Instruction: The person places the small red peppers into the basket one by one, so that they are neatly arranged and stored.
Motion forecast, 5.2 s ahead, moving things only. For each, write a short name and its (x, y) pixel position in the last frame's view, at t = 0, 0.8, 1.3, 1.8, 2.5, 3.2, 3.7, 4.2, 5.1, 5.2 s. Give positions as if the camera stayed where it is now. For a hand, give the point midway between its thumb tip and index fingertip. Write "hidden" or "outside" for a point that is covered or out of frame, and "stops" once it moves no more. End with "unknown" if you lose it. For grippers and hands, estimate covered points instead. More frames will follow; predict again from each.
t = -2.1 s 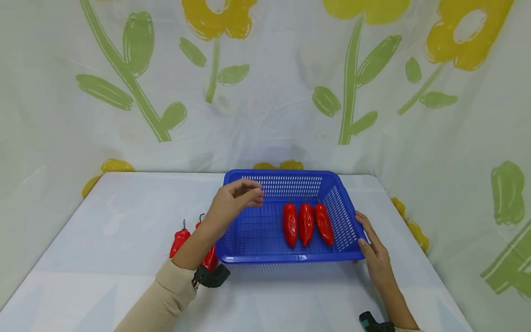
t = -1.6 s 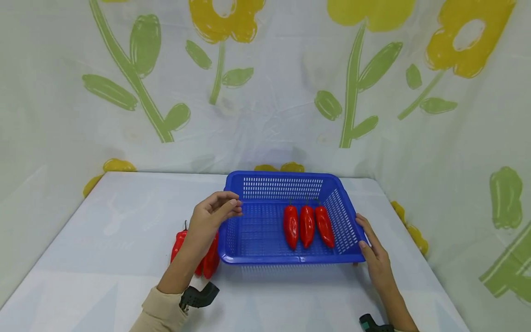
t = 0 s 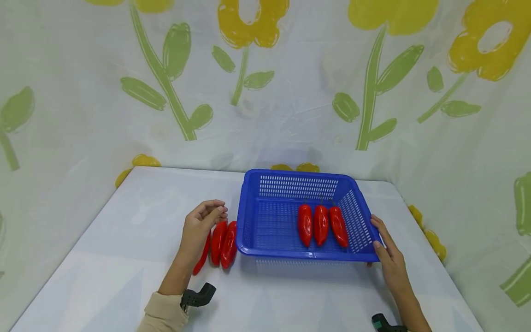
small red pepper: (202, 255) (202, 255) (202, 255) (202, 255) (202, 255) (197, 249) (199, 240) (209, 229) (237, 209) (240, 208)
left hand: (220, 207) (201, 211) (192, 217) (185, 226) (189, 236) (195, 241) (195, 232) (203, 219) (231, 199) (235, 197)

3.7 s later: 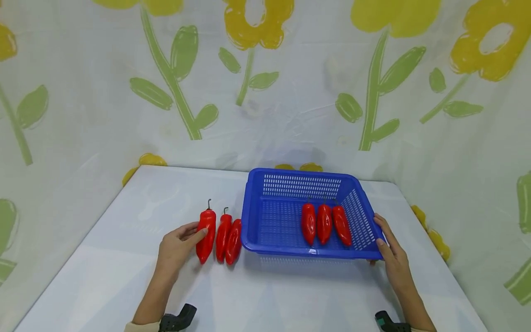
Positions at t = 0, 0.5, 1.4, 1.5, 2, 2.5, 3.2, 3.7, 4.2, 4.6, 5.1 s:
small red pepper: (206, 235) (215, 223) (243, 205) (246, 204) (264, 202) (275, 209) (289, 212) (293, 218) (296, 221) stops
left hand: (200, 229) (208, 216) (236, 196) (240, 194) (259, 194) (271, 201) (287, 205) (291, 211) (294, 213) (294, 209) (302, 207)

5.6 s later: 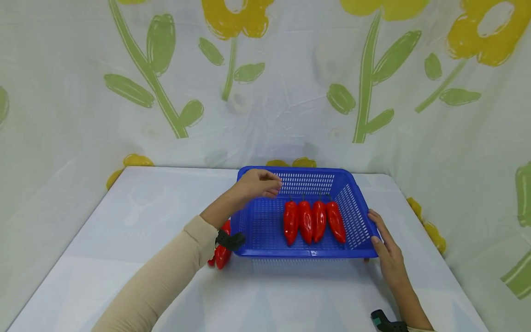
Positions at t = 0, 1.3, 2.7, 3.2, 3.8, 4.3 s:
small red pepper: (212, 260) (212, 260) (212, 260) (212, 260) (198, 247) (193, 241)
left hand: (280, 185) (227, 193) (201, 218) (204, 226) (208, 233) (200, 229)

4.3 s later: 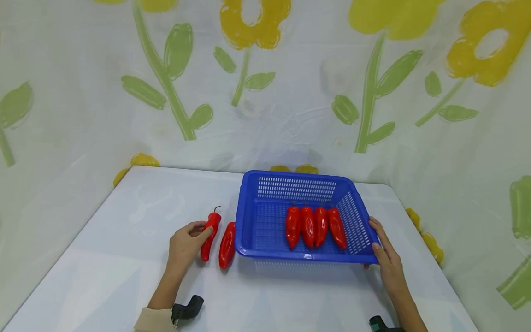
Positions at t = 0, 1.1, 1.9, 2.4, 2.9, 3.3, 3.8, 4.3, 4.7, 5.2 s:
small red pepper: (209, 235) (216, 223) (233, 206) (245, 200) (259, 201) (267, 202) (273, 210) (278, 215) (279, 218) (279, 220)
left hand: (205, 228) (209, 214) (227, 195) (239, 191) (253, 193) (261, 195) (269, 204) (274, 208) stops

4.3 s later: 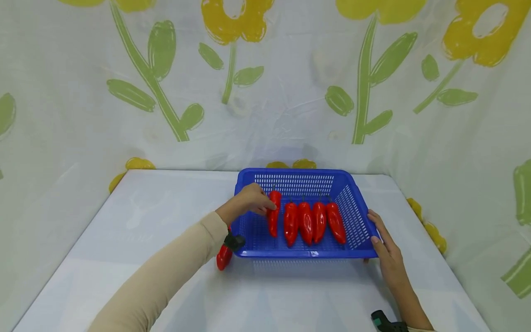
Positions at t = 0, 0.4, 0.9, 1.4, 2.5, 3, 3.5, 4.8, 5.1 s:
small red pepper: (274, 213) (275, 216) (276, 219) (278, 221) (276, 225) stops
left hand: (270, 207) (271, 208) (272, 209) (273, 208) (267, 199) (249, 188) (237, 192) (217, 220) (213, 222)

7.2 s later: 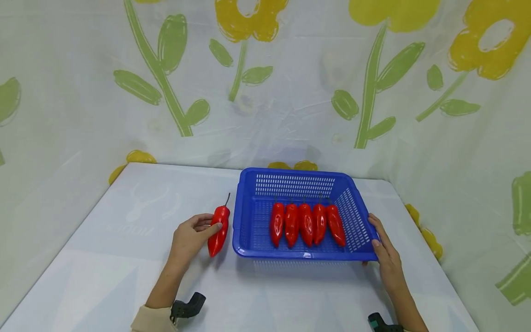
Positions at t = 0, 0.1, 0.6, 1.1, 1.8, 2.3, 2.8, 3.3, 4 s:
small red pepper: (219, 231) (219, 229) (225, 218) (241, 206) (261, 204) (266, 208) (266, 214) (265, 218) (265, 220)
left hand: (214, 222) (214, 220) (220, 208) (234, 197) (258, 196) (265, 203) (265, 204) (264, 208) (268, 201)

